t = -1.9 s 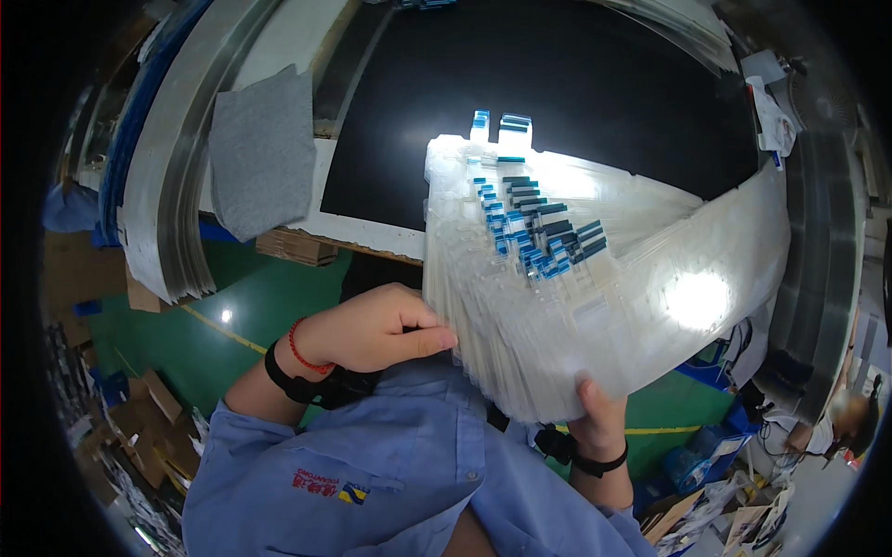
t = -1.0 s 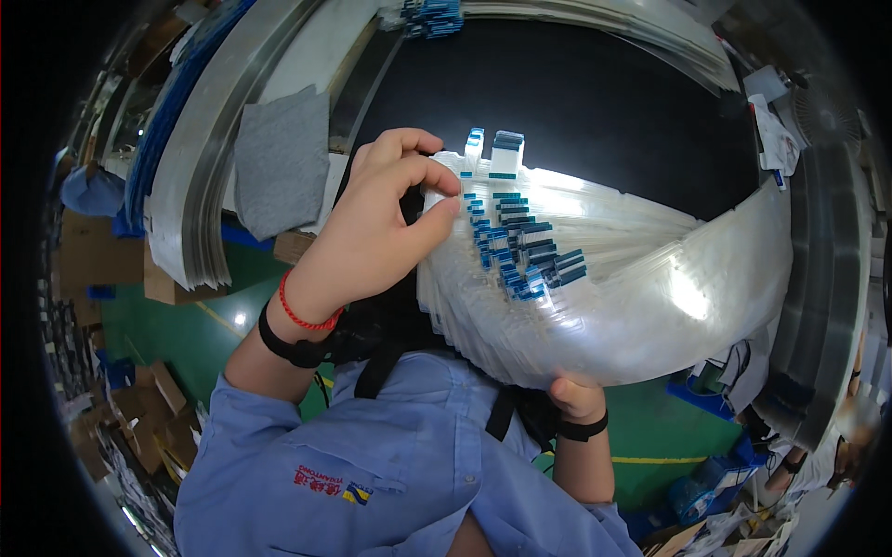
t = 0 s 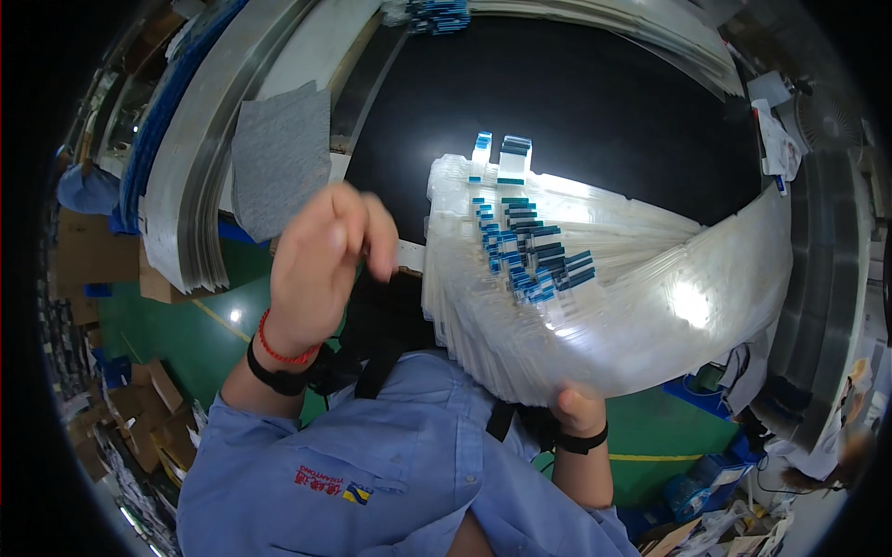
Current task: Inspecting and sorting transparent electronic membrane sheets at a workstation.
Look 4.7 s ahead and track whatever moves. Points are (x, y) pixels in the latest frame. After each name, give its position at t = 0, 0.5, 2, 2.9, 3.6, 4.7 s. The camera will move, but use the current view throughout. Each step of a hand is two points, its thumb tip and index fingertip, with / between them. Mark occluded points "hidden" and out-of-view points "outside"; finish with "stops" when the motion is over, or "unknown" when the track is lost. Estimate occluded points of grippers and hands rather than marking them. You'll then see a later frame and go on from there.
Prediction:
left hand: (346, 226)/(364, 252) (408, 263)/(413, 251) (349, 209)/(362, 237) (434, 336)/(434, 335) (430, 321)/(432, 335) (425, 312)/(440, 332)

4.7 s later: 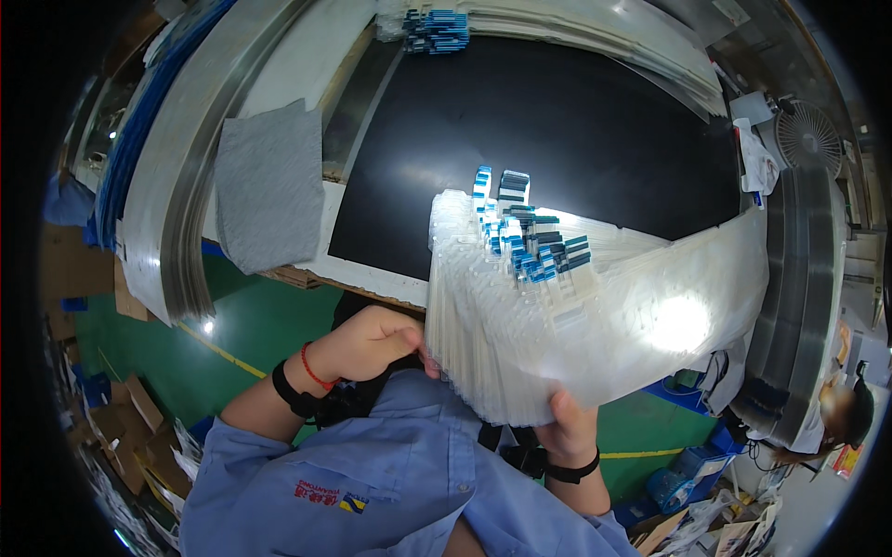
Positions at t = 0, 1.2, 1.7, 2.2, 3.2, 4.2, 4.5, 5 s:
stack of transparent membrane sheets with blue tabs: (588, 304) (587, 318) (589, 319) (591, 323) (585, 322) (588, 330) stops
left hand: (424, 338)/(438, 355) (452, 360)/(457, 372) (440, 336)/(449, 364) (453, 367)/(457, 377) (453, 359)/(460, 380) (452, 365)/(450, 383) (461, 380)/(467, 382) (454, 366)/(443, 386)
right hand: (563, 400)/(559, 343) (575, 418)/(567, 364) (577, 422)/(569, 366) unknown

